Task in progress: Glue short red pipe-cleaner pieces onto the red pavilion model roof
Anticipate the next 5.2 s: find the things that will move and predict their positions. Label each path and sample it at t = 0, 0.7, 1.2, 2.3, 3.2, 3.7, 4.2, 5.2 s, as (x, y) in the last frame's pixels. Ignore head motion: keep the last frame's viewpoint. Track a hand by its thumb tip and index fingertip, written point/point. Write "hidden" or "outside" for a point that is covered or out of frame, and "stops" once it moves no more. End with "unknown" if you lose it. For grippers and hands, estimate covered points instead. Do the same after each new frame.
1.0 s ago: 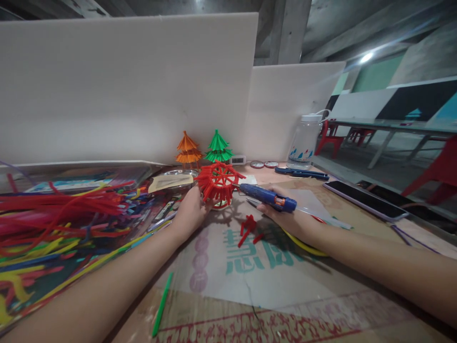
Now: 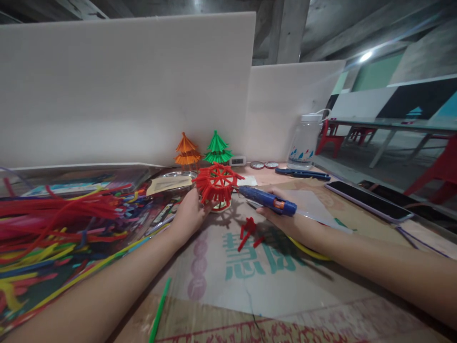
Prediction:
blue hot glue gun: (266, 199) (266, 199) (268, 200) (255, 168) stops
short red pipe-cleaner piece: hidden hidden hidden hidden hidden (243, 206) (244, 193) (245, 195)
right hand: (255, 209)/(261, 204) (256, 208)/(261, 205) (256, 207)/(263, 203) (252, 174)/(256, 179) (250, 231)/(245, 235) (253, 208)/(246, 208) (249, 199)/(246, 209) (243, 202)/(252, 215)

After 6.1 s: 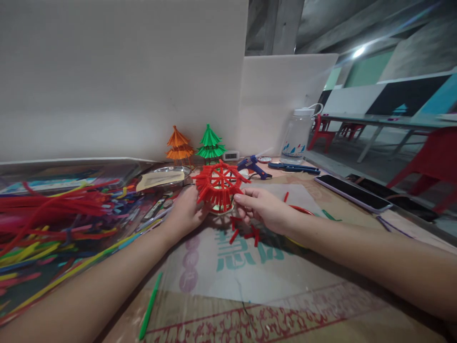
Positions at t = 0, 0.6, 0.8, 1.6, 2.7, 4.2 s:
red pipe-cleaner pavilion model: (220, 185) (218, 186) (218, 186) (216, 186) (214, 184) (210, 179)
blue hot glue gun: (252, 165) (252, 165) (252, 165) (252, 165) (249, 164) (255, 193)
left hand: (212, 201)/(214, 189) (208, 201)/(212, 190) (210, 201)/(214, 190) (207, 201)/(210, 191) (207, 197)/(208, 192) (205, 193)/(203, 180)
right hand: (230, 197)/(238, 205) (244, 185)/(241, 179) (243, 190)/(236, 185) (254, 172)/(252, 175) (256, 175)/(260, 163) (245, 200)/(253, 199)

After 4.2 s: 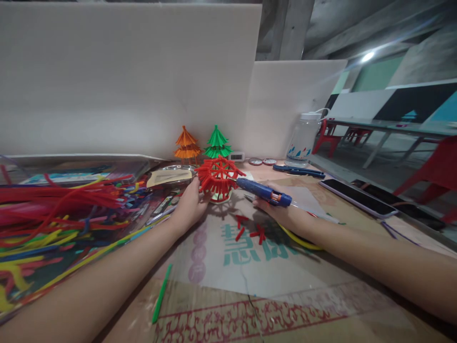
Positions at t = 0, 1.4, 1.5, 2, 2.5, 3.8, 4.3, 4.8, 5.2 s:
blue hot glue gun: (264, 192) (260, 196) (260, 196) (262, 195) (263, 194) (256, 163) (256, 167) stops
short red pipe-cleaner piece: (243, 218) (243, 218) (243, 218) (243, 218) (243, 218) (243, 218) (243, 218) (241, 217) (241, 192)
right hand: (252, 199)/(259, 199) (248, 203)/(252, 195) (248, 203)/(252, 196) (249, 202)/(252, 194) (250, 202)/(252, 193) (253, 169)/(258, 171) (265, 177)/(266, 172) (244, 218)/(243, 218) (242, 196)/(244, 198)

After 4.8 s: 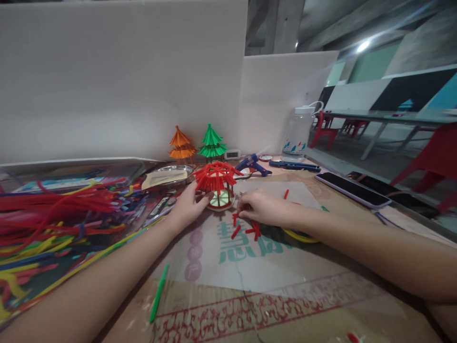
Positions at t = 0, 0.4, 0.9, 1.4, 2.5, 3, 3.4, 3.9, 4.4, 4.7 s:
blue hot glue gun: (251, 164) (251, 164) (251, 164) (251, 164) (251, 164) (251, 164) (251, 164) (250, 163) (251, 164) (263, 154)
short red pipe-cleaner piece: (236, 214) (233, 190) (233, 188) (233, 189) (232, 192) (233, 190) hidden hidden hidden hidden
right hand: (240, 215)/(239, 216) (235, 194)/(238, 196) (235, 192)/(240, 200) (229, 196)/(236, 205) (223, 199)/(232, 205) (227, 192)/(230, 204) (224, 202)/(228, 208) (255, 174)/(261, 173) (249, 171)/(252, 167) (256, 162)/(254, 164)

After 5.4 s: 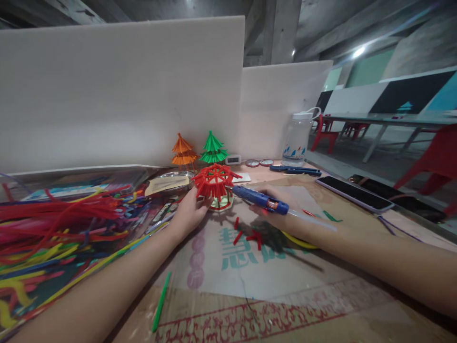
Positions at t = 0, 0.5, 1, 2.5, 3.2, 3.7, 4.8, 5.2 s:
blue hot glue gun: (260, 199) (258, 199) (258, 198) (259, 201) (253, 162) (251, 168) stops
short red pipe-cleaner piece: (236, 224) (236, 224) (236, 224) (236, 224) (236, 224) (236, 224) (239, 189) (237, 191)
right hand: (250, 206)/(252, 199) (248, 207)/(247, 192) (248, 207)/(248, 192) (249, 208)/(247, 194) (251, 170)/(251, 170) (261, 179)/(264, 180) (242, 189)/(239, 189) (240, 196)/(246, 204)

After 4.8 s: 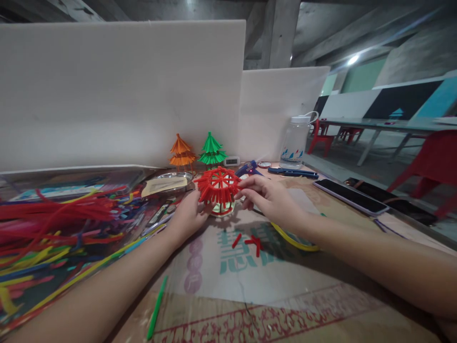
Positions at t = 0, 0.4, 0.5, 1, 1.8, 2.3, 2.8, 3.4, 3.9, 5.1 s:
left hand: (214, 203)/(212, 191) (215, 204)/(214, 192) (215, 204)/(215, 192) (215, 204)/(214, 194) (215, 205)/(214, 195) (216, 205)/(215, 195) (215, 204)/(213, 196) (216, 205)/(218, 191) (218, 207)/(221, 193) (219, 208)/(222, 195)
right hand: (241, 191)/(238, 191) (239, 198)/(245, 207) (239, 197)/(246, 206) (234, 199)/(246, 212) (231, 201)/(236, 207) (229, 198)/(239, 207) (236, 199)/(246, 206) (240, 195)/(232, 189) (239, 194)/(236, 197) (242, 192)/(240, 197)

